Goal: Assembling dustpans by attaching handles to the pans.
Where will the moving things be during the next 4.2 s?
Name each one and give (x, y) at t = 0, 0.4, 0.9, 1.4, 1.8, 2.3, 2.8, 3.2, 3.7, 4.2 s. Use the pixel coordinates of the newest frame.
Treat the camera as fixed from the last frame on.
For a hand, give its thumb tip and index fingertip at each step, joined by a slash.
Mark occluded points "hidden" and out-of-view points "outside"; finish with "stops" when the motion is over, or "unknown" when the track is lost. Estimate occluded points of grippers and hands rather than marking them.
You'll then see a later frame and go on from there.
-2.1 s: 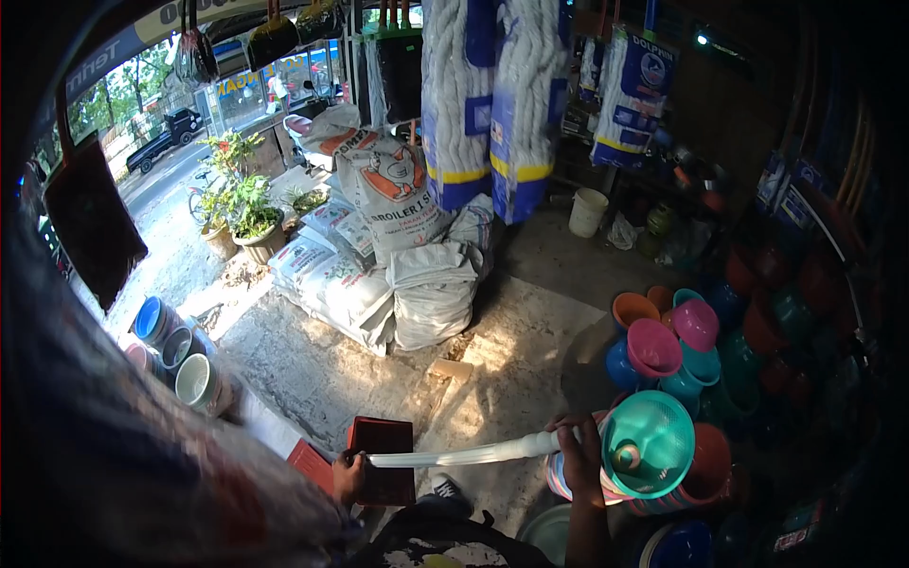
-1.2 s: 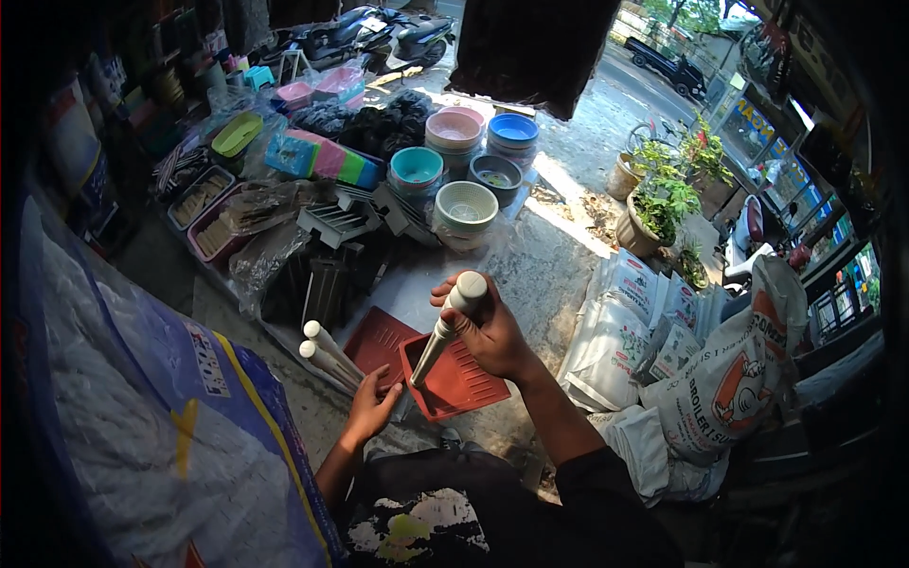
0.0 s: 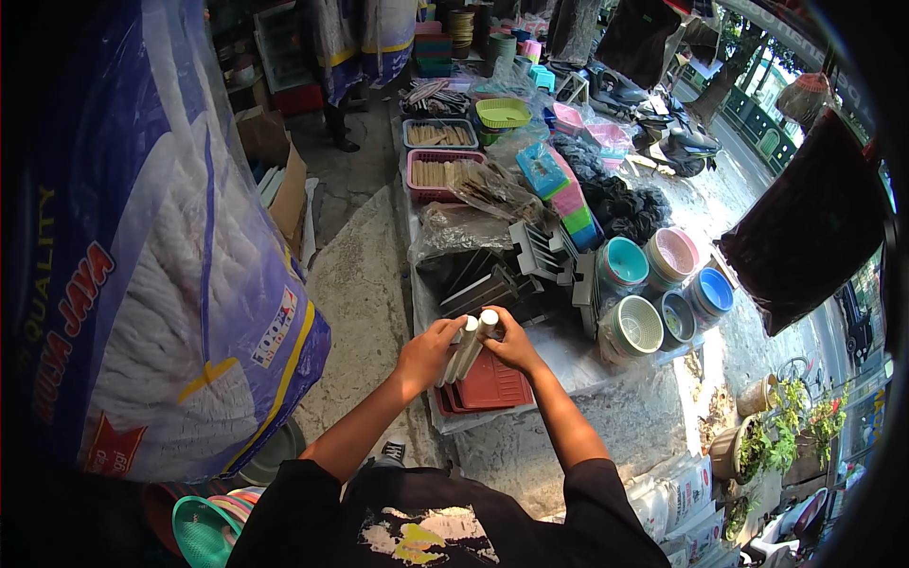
left hand: (456, 349)/(464, 319) (458, 359)/(450, 316) (382, 439)/(362, 406) (295, 449)/(281, 439) (286, 488)/(285, 489) (264, 380)/(262, 379) (251, 309)/(249, 310) (261, 301)/(261, 308) (248, 221)/(248, 226) (272, 225)/(272, 235)
right hand: (481, 337)/(484, 311) (487, 353)/(509, 318) (436, 445)/(444, 420) (409, 435)/(418, 420) (408, 415)/(415, 414) (387, 400)/(391, 411) (358, 249)/(365, 248) (356, 247)/(364, 252) (332, 186)/(338, 188) (303, 170)/(305, 171)

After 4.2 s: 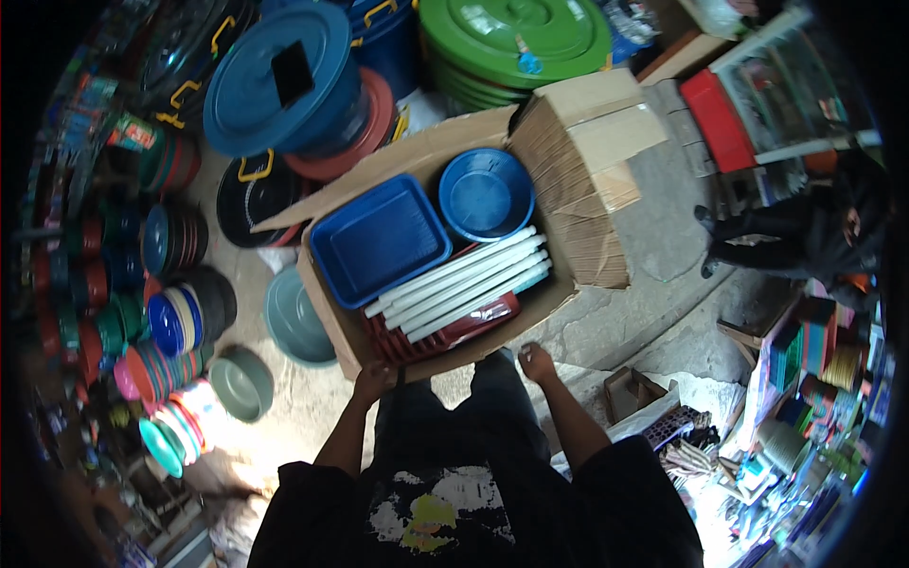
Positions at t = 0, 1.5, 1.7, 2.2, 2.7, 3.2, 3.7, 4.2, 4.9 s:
red dustpan pan: (476, 321) (473, 346) (471, 353) (386, 321) (417, 228) (419, 209) (394, 203) (409, 204) (386, 205)
white dustpan handle: (480, 301) (471, 311) (472, 305) (466, 332) (508, 355) (541, 389) (541, 373) (548, 391) (566, 429)
left hand: (388, 372)/(382, 365) (446, 347)/(442, 344) (437, 366)/(441, 367) (369, 352)/(349, 330) (378, 268)/(362, 218) (394, 271)/(386, 222) (378, 269)/(365, 222) (384, 274)/(363, 231) (370, 264)/(332, 245)
right hand: (518, 354)/(523, 348) (478, 312)/(472, 305) (478, 314)/(471, 301) (448, 344)/(440, 305) (474, 359)/(478, 313) (496, 370)/(502, 329) (514, 382)/(532, 340) (536, 422)/(573, 397) (713, 522)/(711, 495)

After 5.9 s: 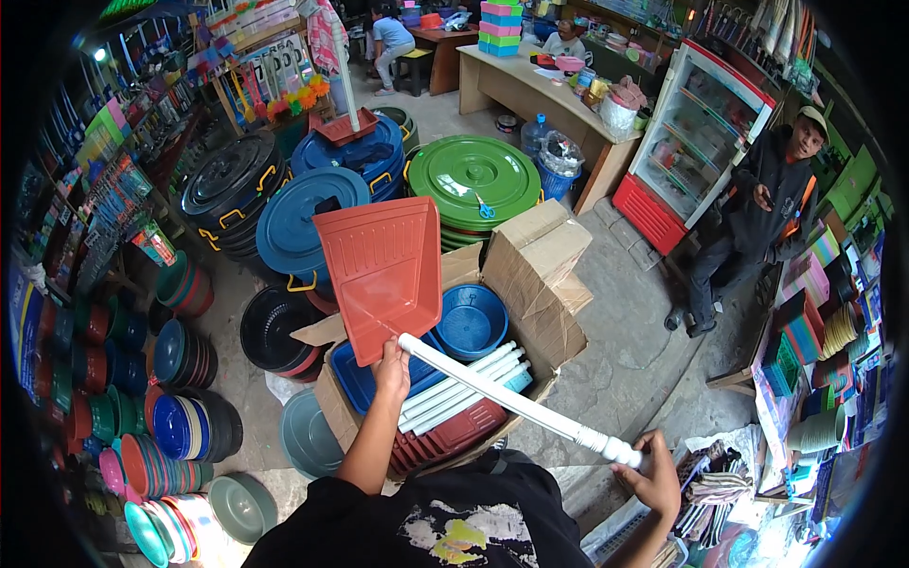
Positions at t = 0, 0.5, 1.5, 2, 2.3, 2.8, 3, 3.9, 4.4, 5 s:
red dustpan pan: (381, 274) (401, 259) (439, 301) (491, 325) (492, 339) (443, 327) (410, 338) (385, 502) outside outside
white dustpan handle: (520, 405) (508, 398) (515, 375) (551, 407) (532, 433) (524, 424) (518, 407) (446, 426) (352, 518) outside
left hand: (393, 338)/(386, 328) (395, 332)/(389, 322) (404, 324)/(433, 324) (451, 360)/(477, 352) (418, 359)/(456, 359) (384, 360)/(415, 354) (366, 372)/(394, 367) (369, 511)/(369, 509) outside outside
right hand: (616, 469)/(639, 450) (585, 448)/(593, 435) (536, 448)/(539, 444) (538, 445)/(549, 443) (547, 446)/(558, 441) (564, 437)/(583, 427) (570, 433)/(587, 420) (486, 308)/(496, 315) (302, 435)/(308, 430) (206, 512)/(215, 512)

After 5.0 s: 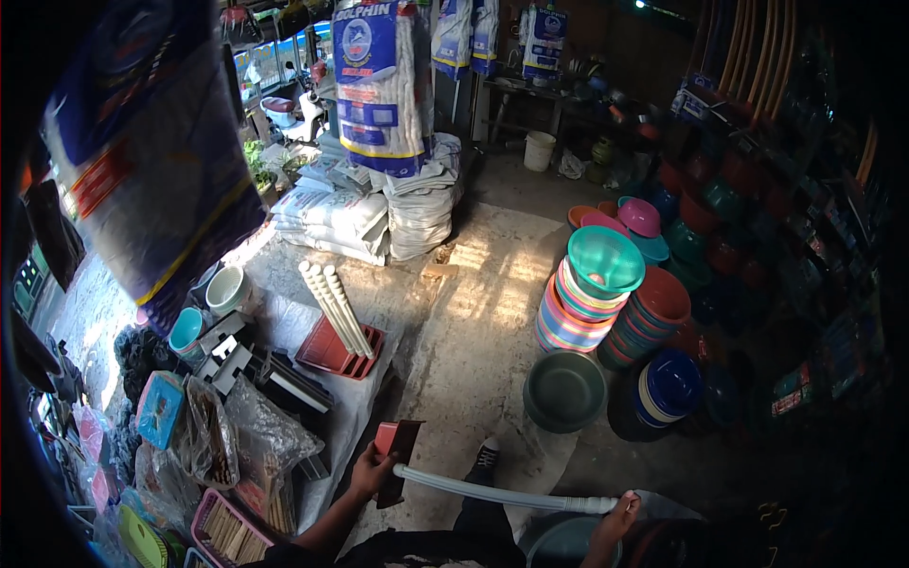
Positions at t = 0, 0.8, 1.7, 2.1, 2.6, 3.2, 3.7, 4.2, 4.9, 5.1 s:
red dustpan pan: (395, 457) (396, 354) (362, 264) (329, 308) (324, 335) (326, 345) (319, 347) stops
white dustpan handle: (508, 497) (509, 281) (349, 168) (314, 238) (303, 280) (308, 300) stops
left hand: (395, 457)/(384, 447) (395, 318)/(386, 318) (358, 254)/(342, 263) (320, 271)/(293, 261) (317, 292)/(293, 283) (322, 298)/(290, 286) (321, 296)/(288, 288) (377, 279)/(356, 293) (533, 373)/(539, 394) (538, 403)/(540, 429)
right hand: (631, 493)/(622, 499) (586, 242)/(584, 240) (346, 158)/(334, 150) (299, 238)/(284, 235) (285, 284)/(269, 286) (293, 300)/(273, 306) (303, 293)/(277, 295) (383, 320)/(372, 331) (421, 348)/(414, 353) (429, 382)/(421, 390)

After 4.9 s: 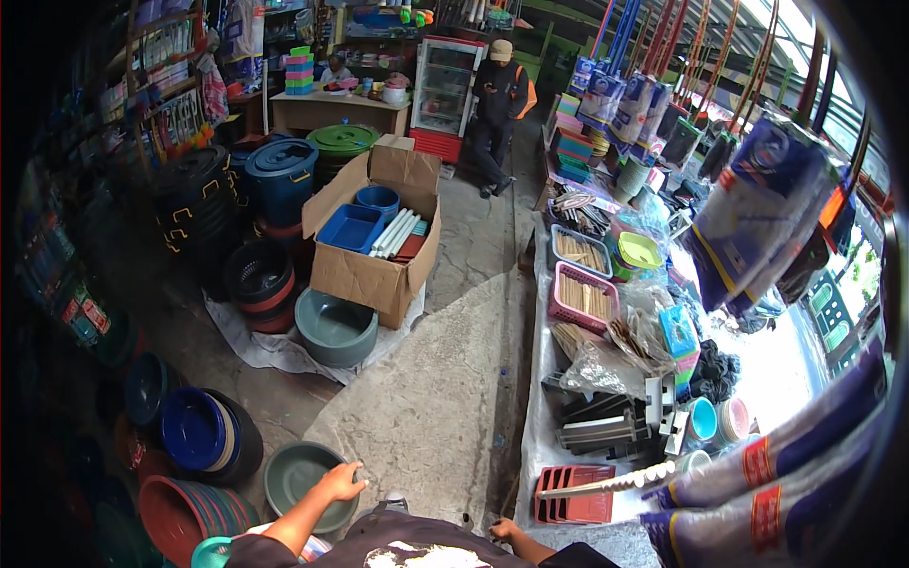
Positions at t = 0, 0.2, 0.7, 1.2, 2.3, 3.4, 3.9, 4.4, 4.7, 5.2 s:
white dustpan handle: hidden hidden hidden hidden (405, 241) (408, 244) (404, 227) (445, 213) (456, 211) (452, 198)
left hand: (367, 483)/(359, 464) (377, 431)/(374, 411) (384, 386)/(378, 377) (375, 351)/(366, 353) (399, 263)/(396, 269) (450, 263)/(446, 273) (436, 269)/(430, 276) (413, 271)/(410, 281) (410, 265)/(405, 281) (427, 272)/(426, 274)
right hand: (484, 529)/(489, 526) (472, 491)/(477, 485) (480, 436)/(482, 437) (497, 343)/(498, 346) (453, 240)/(452, 241) (401, 247)/(395, 248) (411, 230)/(400, 230) (448, 219)/(439, 219) (462, 213)/(454, 213) (453, 204)/(443, 203)

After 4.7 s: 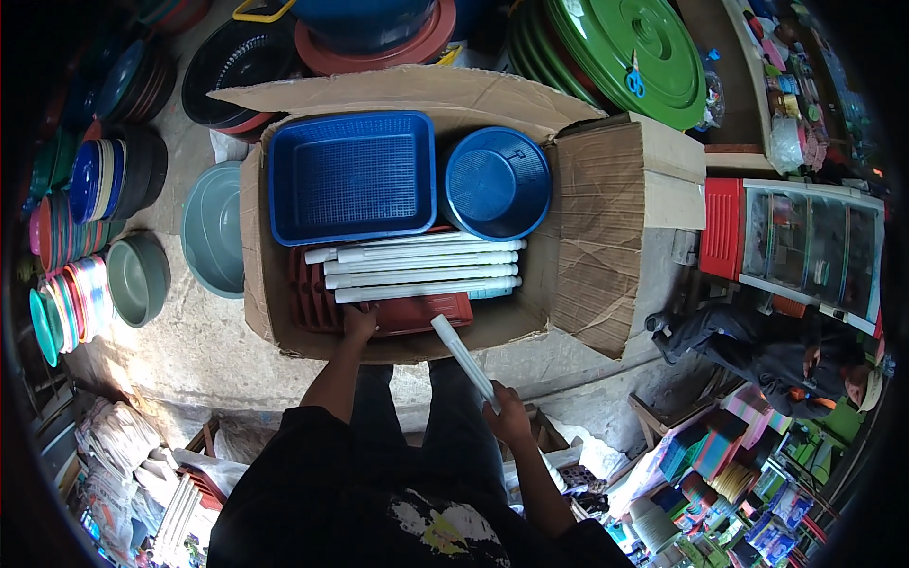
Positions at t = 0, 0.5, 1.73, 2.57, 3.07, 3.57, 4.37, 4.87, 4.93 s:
red dustpan pan: (420, 314) (410, 327) (742, 307) (732, 331) (728, 305) (752, 322) (758, 394) (745, 385) (744, 383)
white dustpan handle: (490, 395) (512, 390) (687, 455) (659, 484) (655, 462) (667, 455) (652, 427) stops
left hand: (378, 303)/(356, 299) (376, 338)/(379, 331) (673, 310)/(723, 266) (661, 329)/(719, 300) (646, 307)/(707, 272) (665, 332)/(725, 299) (676, 390)/(730, 375) (676, 383)/(723, 366) (676, 381)/(719, 366)
right hand: (486, 405)/(494, 382) (500, 392)/(508, 362) (673, 448)/(694, 417) (654, 461)/(676, 433) (640, 470)/(645, 460) (656, 439)/(661, 423) (638, 429)/(640, 404) stops

